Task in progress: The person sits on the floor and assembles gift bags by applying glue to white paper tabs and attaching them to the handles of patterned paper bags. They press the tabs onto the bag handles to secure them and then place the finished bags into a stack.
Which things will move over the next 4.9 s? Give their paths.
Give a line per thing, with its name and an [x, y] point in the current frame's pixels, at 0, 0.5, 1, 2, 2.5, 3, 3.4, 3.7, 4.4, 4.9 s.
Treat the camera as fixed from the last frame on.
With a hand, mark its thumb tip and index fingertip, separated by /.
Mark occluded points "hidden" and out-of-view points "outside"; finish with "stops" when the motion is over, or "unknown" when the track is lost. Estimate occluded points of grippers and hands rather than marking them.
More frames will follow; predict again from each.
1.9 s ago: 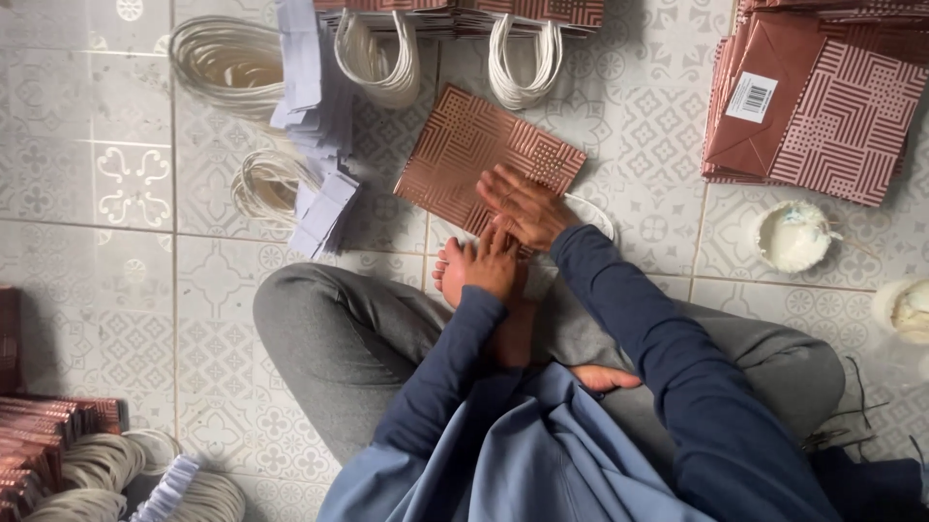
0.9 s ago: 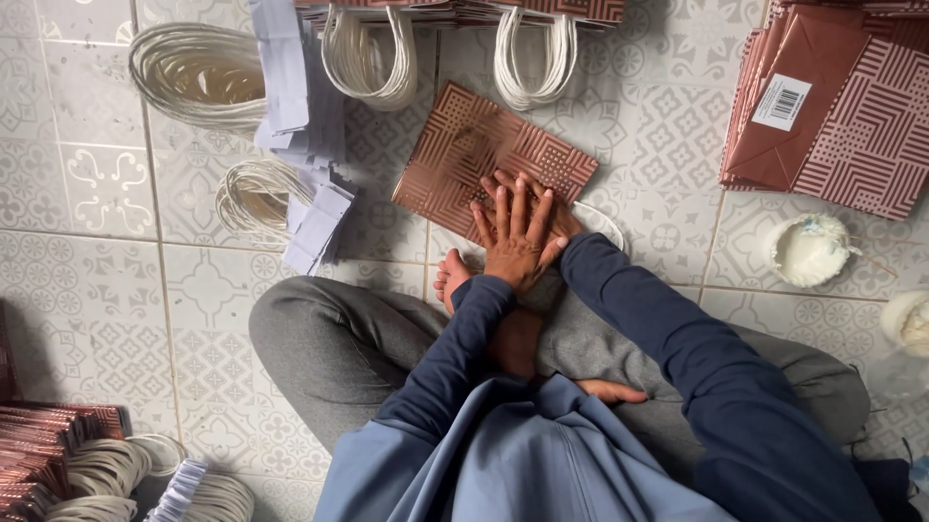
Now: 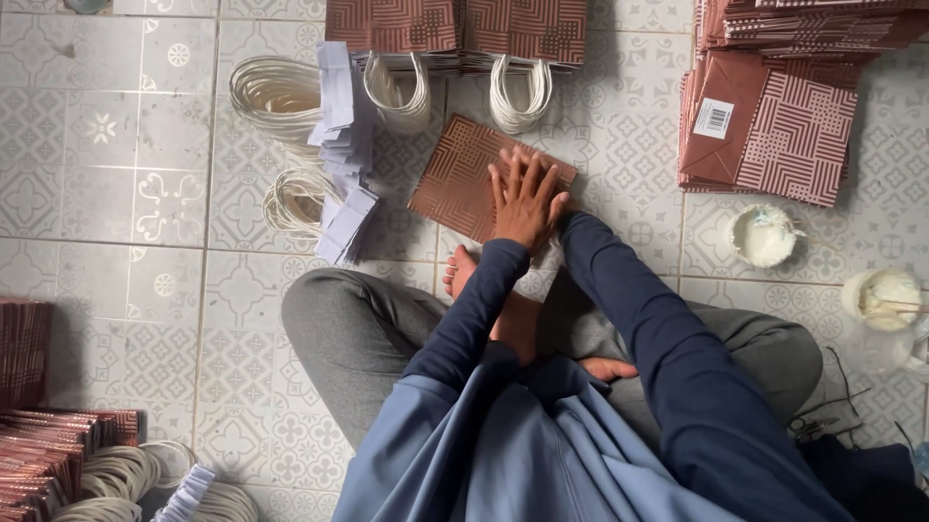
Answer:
copper patterned gift bag with handles: [486, 181] [480, 171] [482, 195] [531, 113] [523, 12] [515, 29] stops
flat patterned paper bag with barcode: [769, 128] [769, 128] [769, 128] [769, 128] [769, 128] [769, 128] [769, 128] [754, 135] [549, 215] [534, 208]
left hand: [569, 196]/[559, 167] [559, 193]/[555, 161] [539, 263]/[491, 247] [523, 227]/[498, 186] [508, 82]/[501, 54] [582, 98]/[583, 54] [646, 174]/[636, 141] [657, 153]/[647, 143] [472, 240]/[462, 214] [471, 241]/[466, 216]
right hand: [611, 334]/[603, 303] [500, 189]/[491, 160] [499, 207]/[496, 169] [605, 103]/[608, 62] [589, 38]/[590, 11] [624, 93]/[634, 56] [798, 198]/[811, 187] [807, 186]/[824, 175] [604, 258]/[594, 237] [610, 260]/[605, 237]

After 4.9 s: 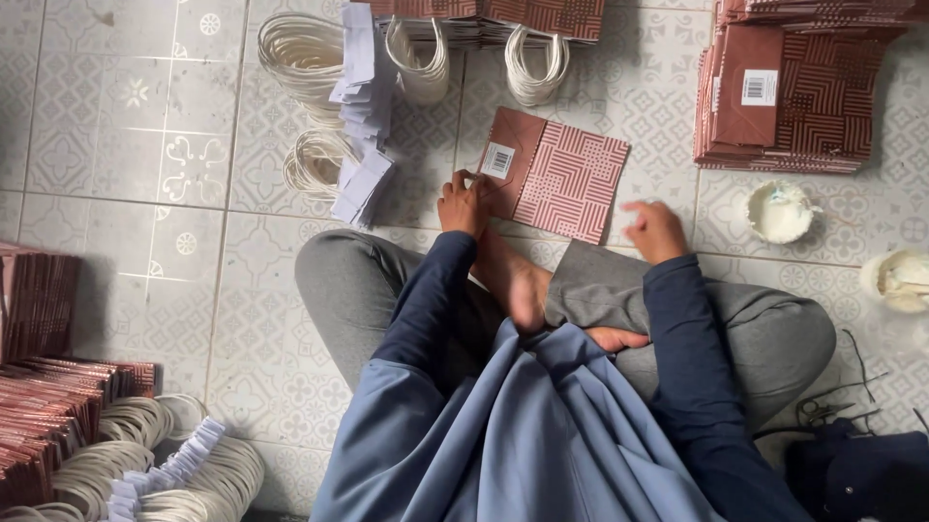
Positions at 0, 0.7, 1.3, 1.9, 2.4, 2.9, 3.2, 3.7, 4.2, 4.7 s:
white cord handle with paper tab: hidden hidden [335, 178] [333, 176] [335, 179] [332, 178] [416, 177] [656, 228] [662, 221] [675, 222]
white cord handle with paper tab: hidden hidden hidden hidden hidden hidden [417, 185] [658, 233] [666, 226] [678, 226]
wooden glue stick: [827, 215] [827, 215] [827, 215] [827, 215] [827, 215] [827, 215] [827, 215] [827, 215] [813, 200] [803, 197]
left hand: [487, 207]/[483, 182] [309, 198]/[285, 184] [331, 193]/[322, 208] [324, 194]/[319, 204] [338, 200]/[328, 208] [312, 181]/[310, 196] [397, 184]/[386, 184] [635, 224]/[621, 225] [637, 219]/[630, 216] [649, 220]/[642, 215]
right hand: [626, 229]/[621, 206] [515, 210]/[510, 188] [363, 187]/[349, 150] [365, 184]/[350, 143] [363, 178]/[340, 149] [358, 169]/[359, 122] [451, 169]/[457, 136] [827, 216]/[858, 202] [823, 204]/[832, 200] [824, 201]/[831, 199]

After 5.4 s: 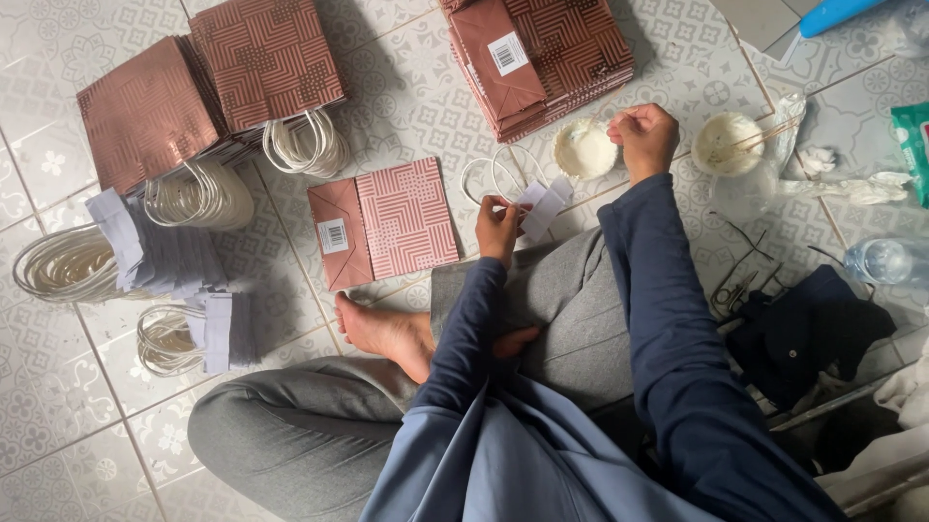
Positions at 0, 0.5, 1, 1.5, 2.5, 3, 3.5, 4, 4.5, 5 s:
white cord handle with paper tab: [520, 199] [522, 197] [517, 195] [471, 178] [437, 176] [435, 178] [423, 177] [430, 175] [423, 123] [411, 120]
white cord handle with paper tab: [537, 196] [545, 193] [533, 193] [502, 207] stops
wooden glue stick: [598, 130] [593, 130] [594, 144] [569, 126] [473, 184] [467, 200] [457, 218] [472, 200] [585, 146] [587, 141]
left hand: [520, 204]/[513, 203] [523, 200]/[521, 192] [511, 206]/[507, 199] [452, 196]/[449, 192] [412, 198]/[412, 194] [409, 199]/[410, 195] [401, 201]/[401, 196] [409, 195]/[409, 191] [405, 137]/[386, 134] [478, 201]/[456, 180]
right hand: [620, 116]/[622, 114] [613, 122]/[611, 116] [607, 140]/[606, 133] [606, 120]/[608, 118] [495, 170]/[487, 171] [483, 188]/[481, 192] [471, 209]/[469, 218] [492, 184]/[489, 188] [601, 139]/[596, 135] [597, 137]/[594, 133]

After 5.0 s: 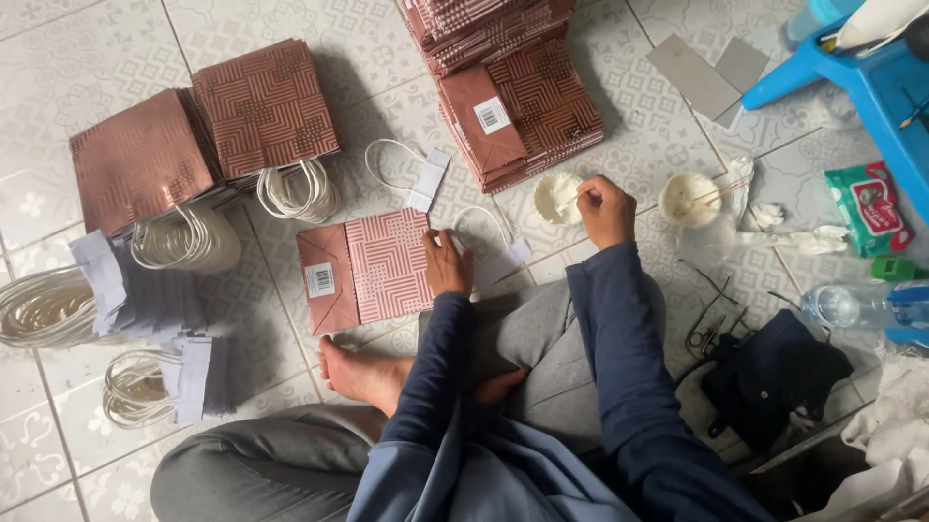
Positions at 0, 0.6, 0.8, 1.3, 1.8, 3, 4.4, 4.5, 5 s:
white cord handle with paper tab: [493, 251] [493, 271] [486, 263] [460, 248] [437, 233] [440, 230] [419, 229] [421, 230] [414, 233]
wooden glue stick: [572, 200] [568, 202] [569, 198] [576, 192] [569, 193] [491, 215] [480, 214] [483, 208] [471, 208]
left hand: [471, 253]/[450, 234] [471, 272]/[464, 277] [469, 263]/[461, 272] [439, 252]/[440, 254] [428, 247]/[426, 251] [427, 246]/[427, 249] [407, 245]/[406, 245] stops
right hand: [581, 197]/[578, 194] [578, 197]/[575, 195] [580, 195]/[578, 192] [603, 186]/[606, 182] [590, 185]/[587, 183] [521, 207]/[521, 206] [510, 207]/[514, 203] [515, 202]/[519, 197] [510, 211]/[510, 200]

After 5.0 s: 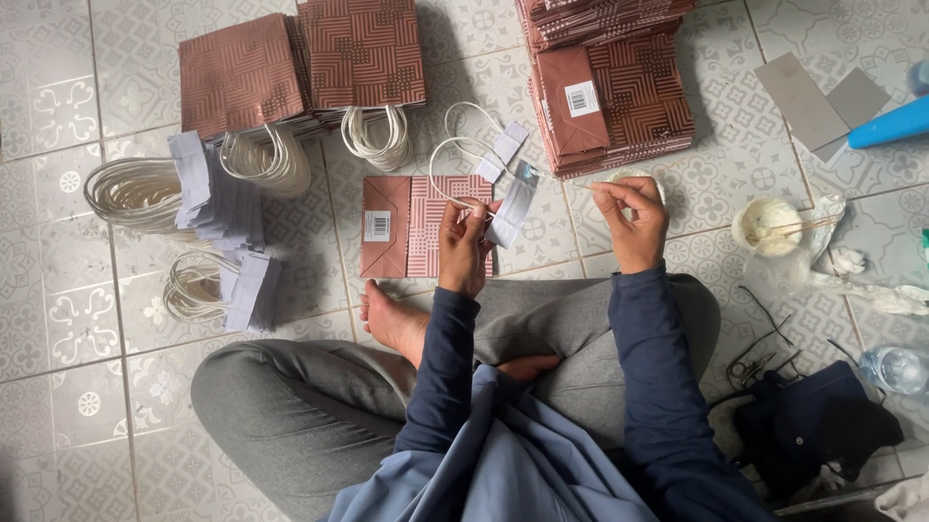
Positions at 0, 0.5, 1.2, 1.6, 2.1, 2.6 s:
white cord handle with paper tab: [493, 193] [498, 191] [490, 189] [488, 189] [496, 196] [557, 223]
wooden glue stick: [559, 178] [593, 178] [641, 207] [637, 203] [638, 203] [624, 215]
left hand: [481, 205]/[478, 205] [480, 208]/[477, 209] [473, 205]/[467, 208] [471, 205]/[466, 209] [474, 213]/[470, 215] [526, 234]/[529, 237]
right hand: [594, 191]/[597, 180] [611, 205]/[610, 194] [657, 227]/[655, 223] [659, 227]/[654, 219] [663, 213]/[666, 207] [541, 204]/[549, 180]

